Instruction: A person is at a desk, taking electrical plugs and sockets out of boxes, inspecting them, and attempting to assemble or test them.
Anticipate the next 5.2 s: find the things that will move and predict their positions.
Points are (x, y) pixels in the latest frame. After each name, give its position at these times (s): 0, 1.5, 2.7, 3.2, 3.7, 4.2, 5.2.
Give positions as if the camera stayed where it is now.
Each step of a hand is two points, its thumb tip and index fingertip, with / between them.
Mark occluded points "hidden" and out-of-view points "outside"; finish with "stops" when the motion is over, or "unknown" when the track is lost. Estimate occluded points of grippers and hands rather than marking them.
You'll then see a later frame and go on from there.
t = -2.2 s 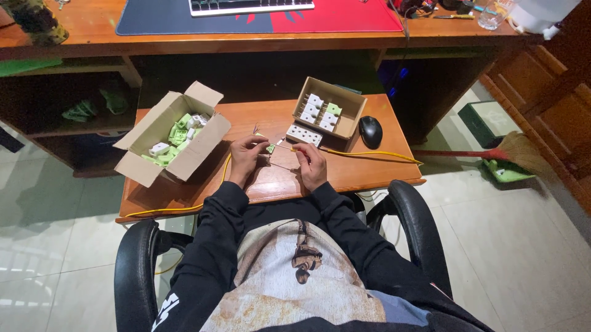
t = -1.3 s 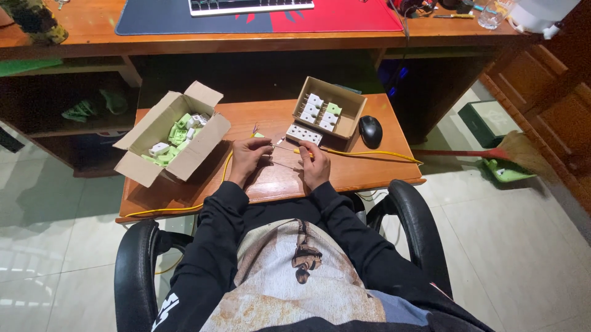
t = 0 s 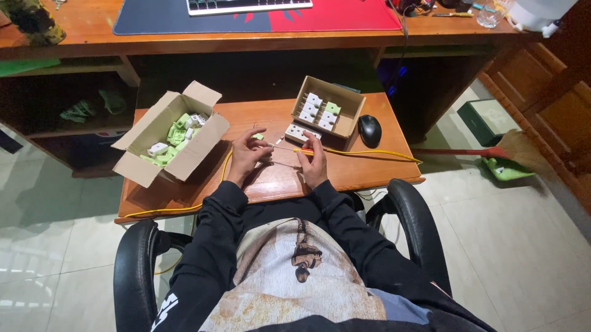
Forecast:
left hand: (274, 150)/(265, 128) (273, 149)/(263, 127) (274, 152)/(267, 132) (266, 140)/(266, 133) (279, 134)/(278, 132) (282, 139)/(282, 136) (274, 139)/(265, 132)
right hand: (299, 149)/(304, 131) (299, 146)/(301, 134) (295, 148)/(298, 147) (302, 143)/(303, 143) (309, 142)/(310, 142) (308, 142)/(309, 143) (299, 146)/(300, 145)

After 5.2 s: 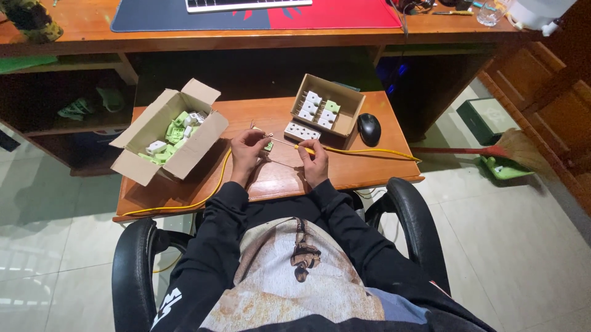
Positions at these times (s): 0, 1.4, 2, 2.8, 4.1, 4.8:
left hand: (274, 138)/(265, 131) (279, 149)/(275, 137) stops
right hand: (299, 145)/(299, 144) (303, 142)/(303, 137) (303, 143)/(306, 132) (303, 141)/(304, 135) (301, 146)/(303, 135) (302, 143)/(304, 146)

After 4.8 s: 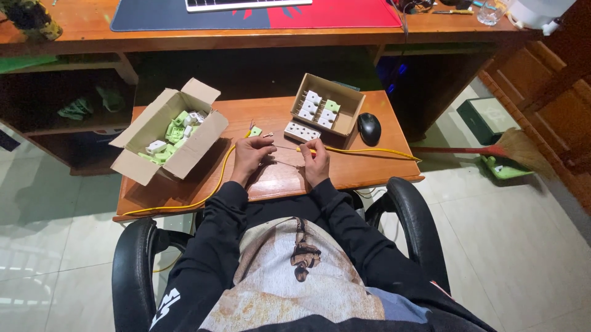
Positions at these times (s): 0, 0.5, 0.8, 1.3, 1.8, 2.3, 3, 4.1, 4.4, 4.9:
yellow-handled screwdriver: (296, 149) (295, 149) (295, 147) (289, 143) (273, 136) stops
left hand: (281, 152)/(276, 140) (277, 148)/(272, 136) (277, 146)/(270, 135) (273, 141)/(267, 135) (276, 149)/(271, 139) (268, 149)/(267, 140) (268, 148)/(268, 141) (273, 140)/(270, 139) (269, 137)/(267, 136) (270, 141)/(269, 136)
right hand: (302, 143)/(305, 146) (297, 145)/(302, 148) (297, 145)/(302, 146) (291, 153)/(287, 149) (263, 155)/(266, 142) (274, 147)/(275, 132) (271, 144)/(270, 139) (276, 139)/(272, 133) (276, 138)/(272, 132) (270, 144)/(268, 137)

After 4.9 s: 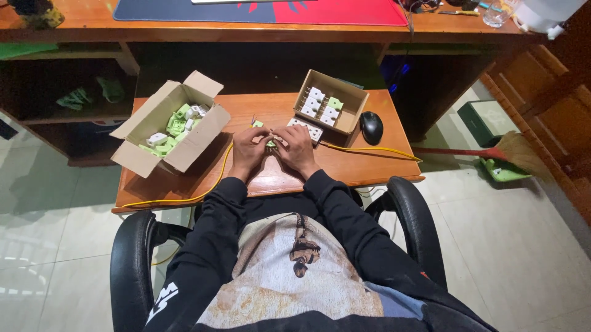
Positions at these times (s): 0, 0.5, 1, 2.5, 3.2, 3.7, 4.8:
left hand: (274, 137)/(272, 132) (276, 141)/(270, 125) (260, 135)/(257, 126) (268, 145)/(273, 143) (269, 148)/(272, 146) (268, 148)/(272, 146) (263, 148)/(272, 147)
right hand: (273, 140)/(271, 133) (276, 134)/(273, 132) (276, 143)/(278, 142) (279, 139)/(278, 141) (277, 140)/(274, 142) (276, 141)/(271, 141) (279, 142)/(275, 144)

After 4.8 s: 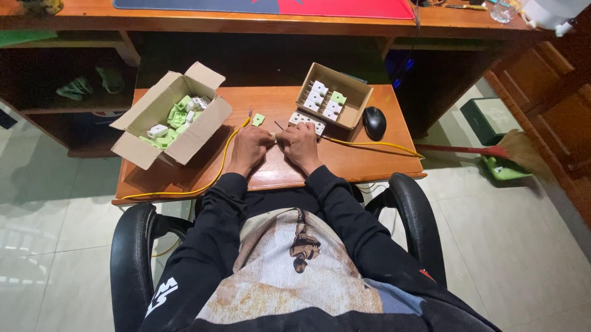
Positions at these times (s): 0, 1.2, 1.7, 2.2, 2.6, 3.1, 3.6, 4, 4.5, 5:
green plug body: (273, 137) (273, 134) (274, 134) (274, 134) (277, 134) (253, 117) (258, 119) (258, 119) (261, 120) (271, 127)
green plug cover: (258, 120) (259, 118) (274, 131) (274, 132) (277, 132) (253, 114) (258, 116) (258, 117) (261, 119) (271, 126)
left hand: (264, 143)/(273, 142) (257, 125)/(256, 119) (268, 133)/(270, 115) (271, 138)/(271, 122) (274, 138)/(275, 130) (254, 122)/(251, 114) (262, 124)/(257, 118) (264, 126)/(258, 117) (266, 127)/(260, 121) (272, 136)/(269, 127)
right hand: (280, 137)/(277, 139) (287, 130)/(280, 121) (293, 128)/(282, 117) (292, 129)/(282, 118) (292, 129)/(281, 120) (280, 135)/(277, 128) (259, 147)/(262, 143) (261, 144)/(264, 141) (268, 135)/(268, 134) (270, 131)/(269, 130)

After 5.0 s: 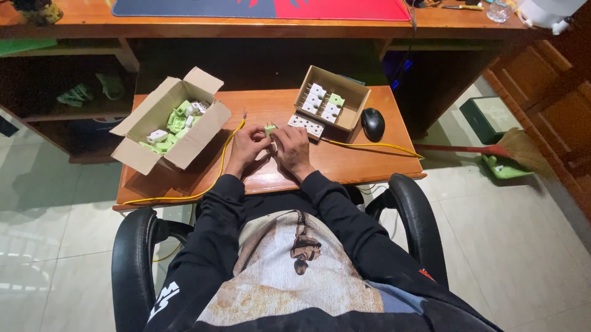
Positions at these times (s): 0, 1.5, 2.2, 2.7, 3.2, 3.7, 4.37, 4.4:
left hand: (272, 138)/(269, 130) (275, 143)/(271, 132) (262, 135)/(267, 132) (267, 139)/(269, 137) (263, 135)/(262, 116) (269, 139)/(267, 124) stops
right hand: (270, 134)/(269, 133) (269, 135)/(271, 124) (273, 132)/(276, 120) (273, 134)/(275, 121) (266, 142)/(266, 131) (269, 137)/(271, 125) stops

